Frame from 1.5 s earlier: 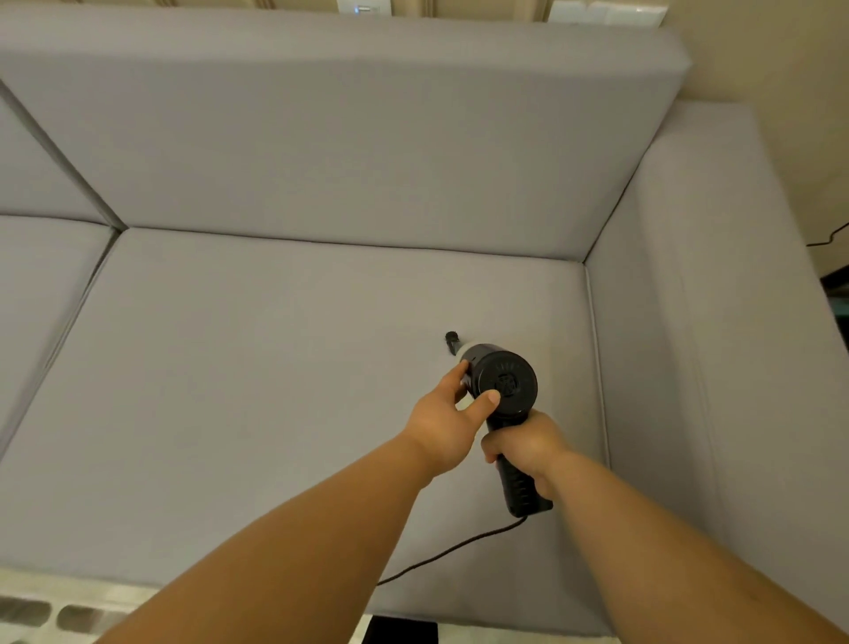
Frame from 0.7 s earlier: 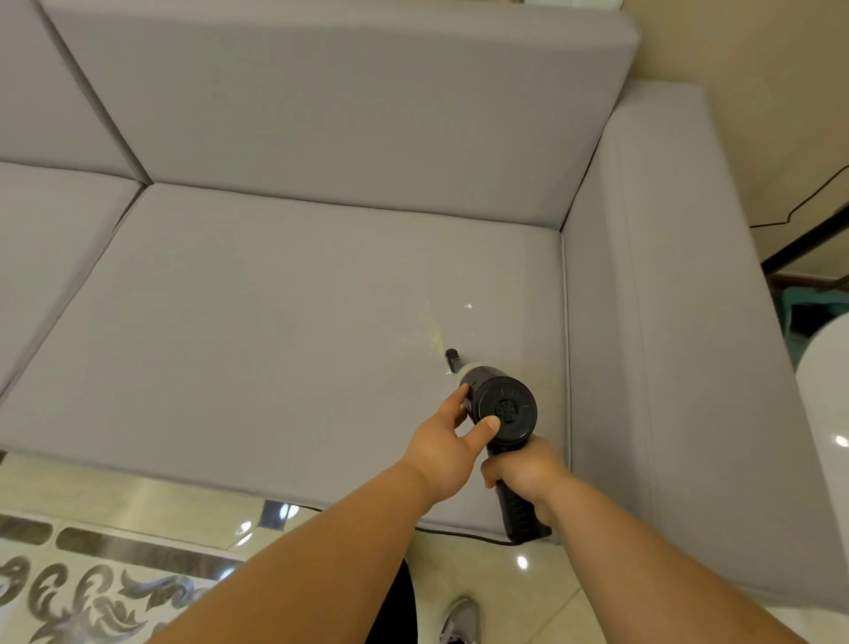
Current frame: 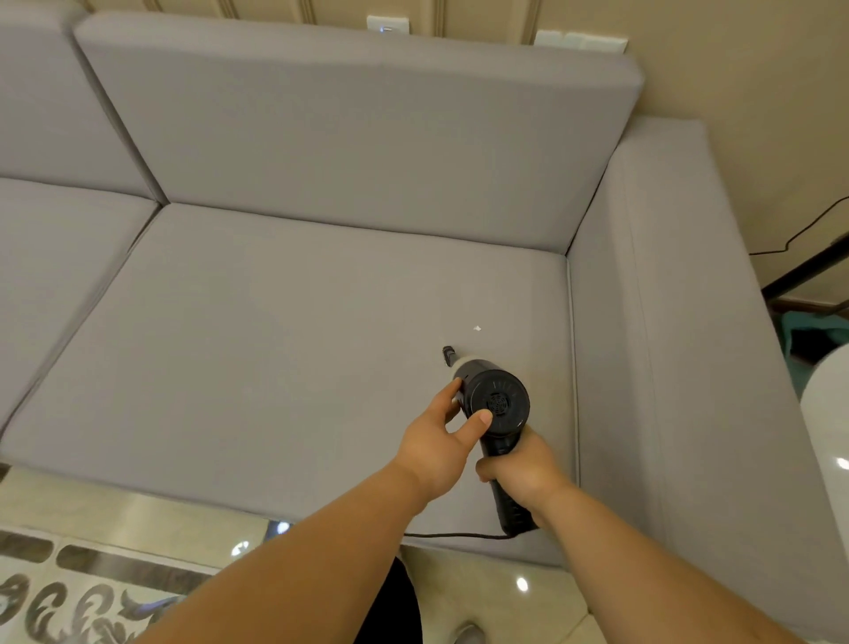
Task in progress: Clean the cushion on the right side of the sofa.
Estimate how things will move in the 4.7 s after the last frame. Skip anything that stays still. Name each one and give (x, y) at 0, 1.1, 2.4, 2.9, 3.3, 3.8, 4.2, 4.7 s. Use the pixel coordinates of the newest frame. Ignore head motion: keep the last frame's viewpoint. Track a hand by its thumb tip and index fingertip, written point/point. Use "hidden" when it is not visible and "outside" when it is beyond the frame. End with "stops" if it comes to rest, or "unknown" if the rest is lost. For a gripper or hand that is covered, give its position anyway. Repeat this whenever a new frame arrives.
black handheld vacuum cleaner: (495, 405) (474, 340) (519, 482) (511, 457) (514, 484) (533, 499) (519, 485) (478, 393)
left hand: (490, 410)/(462, 375) (464, 334)/(442, 313) (516, 489)/(481, 443) (506, 464)/(476, 424) (510, 501)/(472, 452) (529, 518)/(491, 466) (514, 497)/(482, 451) (474, 390)/(449, 364)
right hand: (477, 474)/(484, 442) (453, 399)/(456, 379) (497, 555)/(499, 519) (492, 529)/(494, 498) (498, 566)/(499, 532) (512, 577)/(512, 539) (499, 558)/(501, 522) (461, 459)/(465, 434)

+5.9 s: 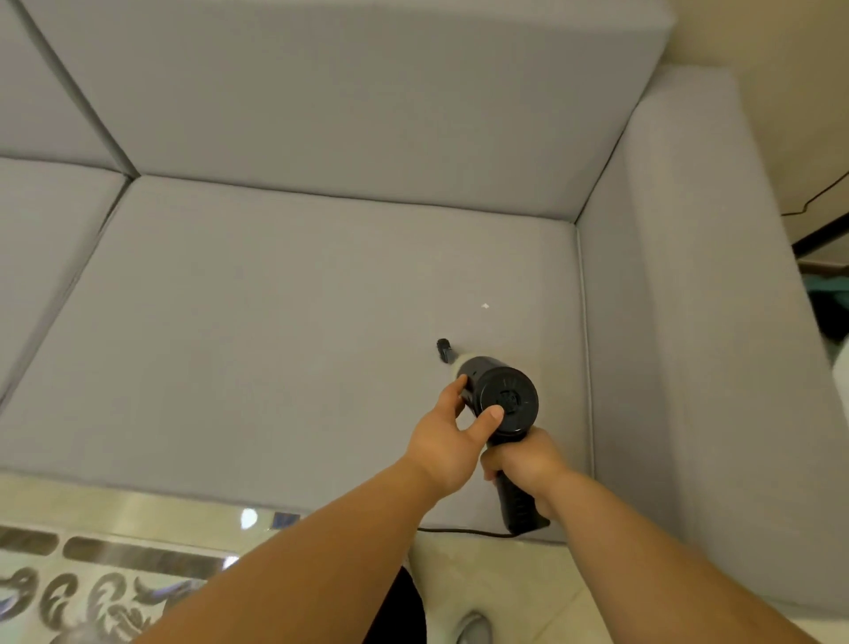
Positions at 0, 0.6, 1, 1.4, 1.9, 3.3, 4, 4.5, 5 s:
black handheld vacuum cleaner: (504, 402) (456, 385) (506, 411) (463, 419) (581, 466) (518, 384) (507, 373) (472, 365) (523, 341)
left hand: (500, 406)/(466, 371) (450, 388)/(420, 358) (503, 414)/(470, 380) (462, 424)/(432, 389) (584, 476)/(544, 427) (509, 380)/(485, 347) (501, 370)/(474, 341) (462, 362)/(439, 337) (513, 335)/(486, 307)
right hand: (485, 473)/(484, 452) (444, 454)/(445, 427) (491, 479)/(491, 452) (453, 489)/(455, 460) (553, 532)/(557, 506) (486, 447)/(488, 426) (480, 442)/(483, 418) (454, 432)/(454, 405) (492, 403)/(495, 383)

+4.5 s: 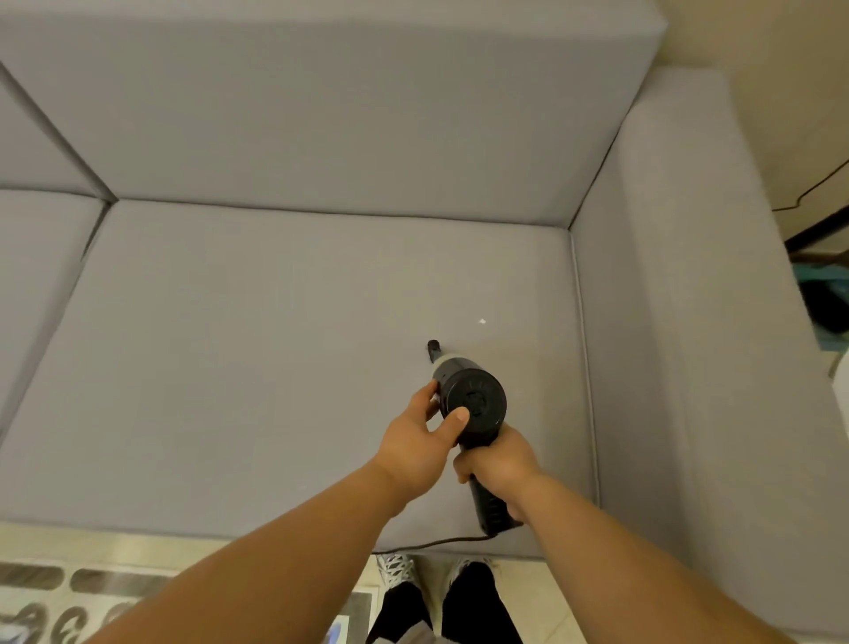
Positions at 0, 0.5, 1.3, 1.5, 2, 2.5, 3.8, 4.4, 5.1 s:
black handheld vacuum cleaner: (472, 404) (524, 378) (560, 337) (555, 331) (562, 317) (533, 306) (502, 276) (451, 297) (460, 324)
left hand: (463, 406)/(438, 375) (514, 377)/(484, 343) (554, 331)/(523, 301) (548, 322)/(520, 297) (559, 309)/(526, 284) (530, 299)/(501, 280) (493, 271)/(464, 252) (444, 293)/(421, 281) (451, 319)/(425, 299)
right hand: (458, 473)/(456, 443) (495, 441)/(496, 419) (529, 388)/(529, 372) (527, 382)/(527, 368) (534, 375)/(532, 357) (516, 363)/(512, 348) (490, 331)/(484, 316) (451, 359)/(445, 341) (445, 389)/(441, 374)

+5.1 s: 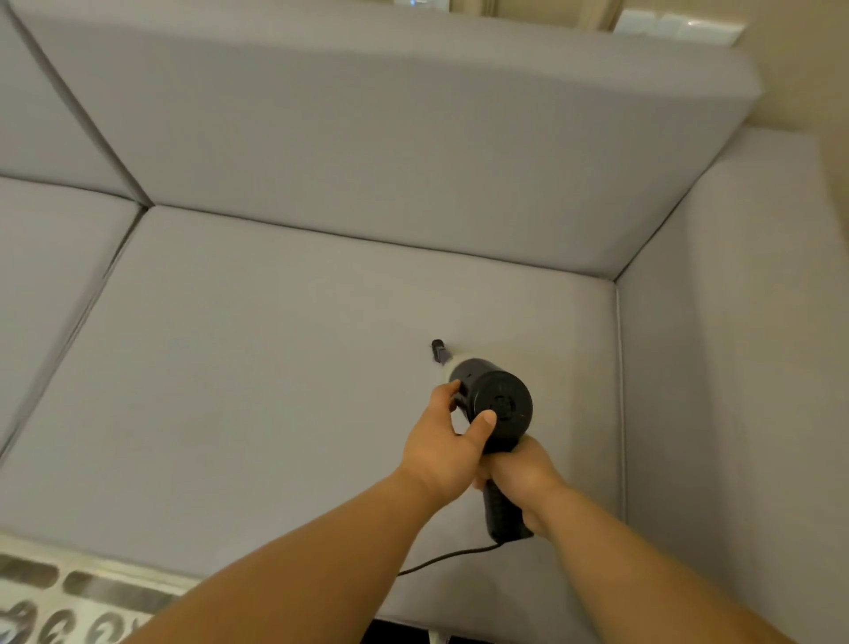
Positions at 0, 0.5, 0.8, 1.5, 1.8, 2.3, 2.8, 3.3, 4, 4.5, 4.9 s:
black handheld vacuum cleaner: (497, 406) (477, 414) (479, 361) (481, 326) (458, 319) (445, 300) (408, 297) (432, 384) (481, 456) (452, 456) (465, 548)
left hand: (491, 407)/(461, 372) (468, 418)/(442, 386) (468, 361)/(445, 331) (468, 323)/(446, 294) (447, 315)/(429, 290) (431, 297)/(408, 272) (396, 295)/(373, 275) (425, 390)/(395, 361) (475, 474)/(435, 426) (445, 473)/(411, 432) (460, 576)/(422, 519)
right hand: (474, 477)/(470, 456) (465, 488)/(459, 465) (464, 429)/(460, 407) (458, 391)/(461, 366) (439, 381)/(440, 360) (430, 367)/(430, 348) (406, 360)/(401, 341) (432, 456)/(426, 432) (473, 529)/(465, 501) (454, 529)/(444, 506) (465, 639)/(456, 602)

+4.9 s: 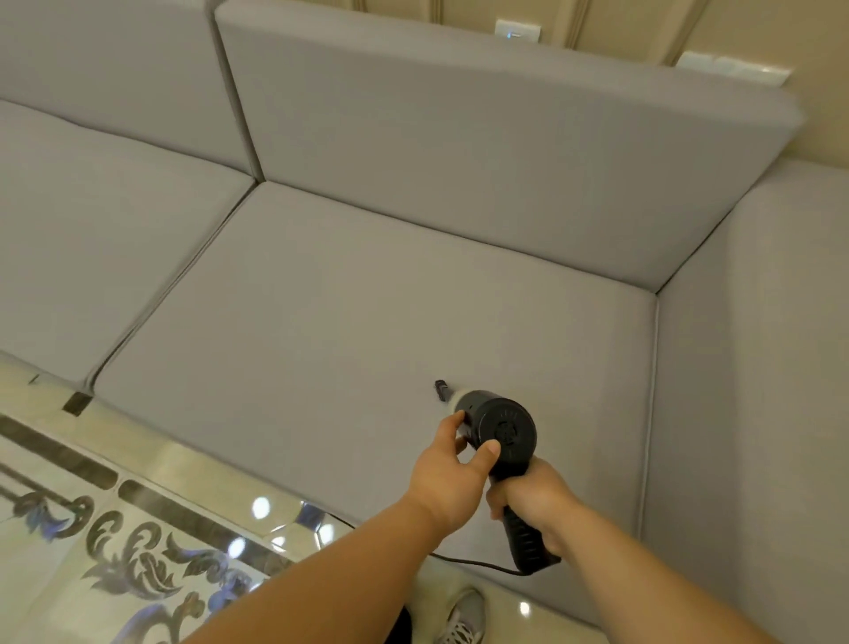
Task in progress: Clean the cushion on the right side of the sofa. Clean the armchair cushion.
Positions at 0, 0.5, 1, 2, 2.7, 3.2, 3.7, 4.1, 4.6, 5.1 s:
black handheld vacuum cleaner: (501, 434) (444, 472) (362, 417) (451, 281) (371, 303) (270, 383) outside outside hidden outside
left hand: (498, 438)/(468, 406) (427, 477)/(414, 438) (336, 419)/(334, 385) (441, 269)/(428, 258) (353, 297)/(341, 285) (239, 385)/(237, 367) outside unknown
right hand: (490, 512)/(485, 486) (422, 543)/(425, 516) (333, 489)/(345, 461) (429, 335)/(436, 318) (368, 358)/(368, 340) (266, 458)/(270, 431) outside outside outside outside

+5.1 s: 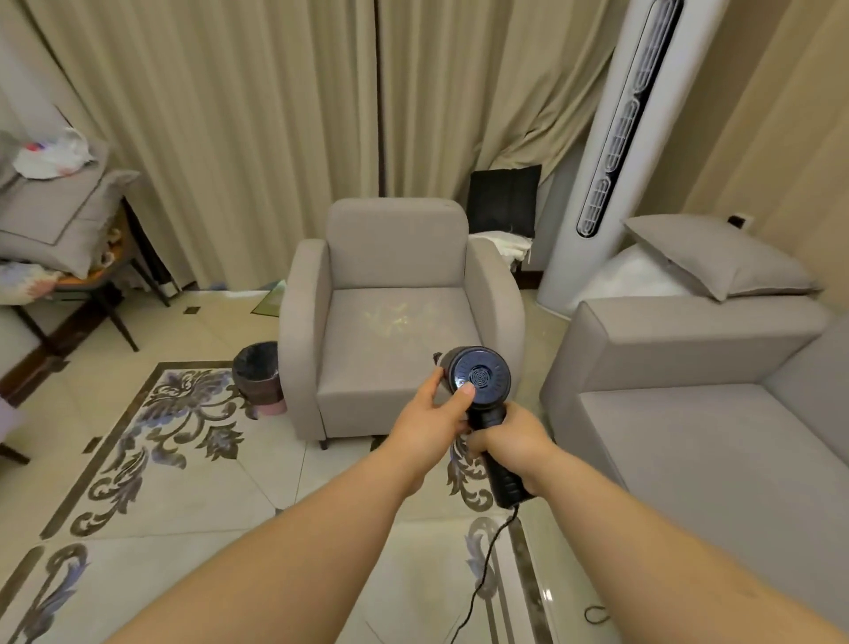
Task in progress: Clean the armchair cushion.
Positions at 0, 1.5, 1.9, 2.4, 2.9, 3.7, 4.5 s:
black handheld vacuum cleaner: (479, 384) (463, 317) (426, 310) (451, 309) (426, 299) (434, 299) (450, 296)
left hand: (469, 385)/(444, 363) (459, 303)/(450, 309) (422, 298)/(414, 302) (444, 297)/(441, 300) (424, 283)/(417, 291) (432, 284)/(427, 290) (446, 281)/(440, 288)
right hand: (468, 450)/(469, 424) (451, 339)/(454, 338) (413, 332)/(418, 331) (437, 330)/(445, 327) (415, 319)/(420, 318) (425, 318)/(430, 314) (439, 317)/(444, 315)

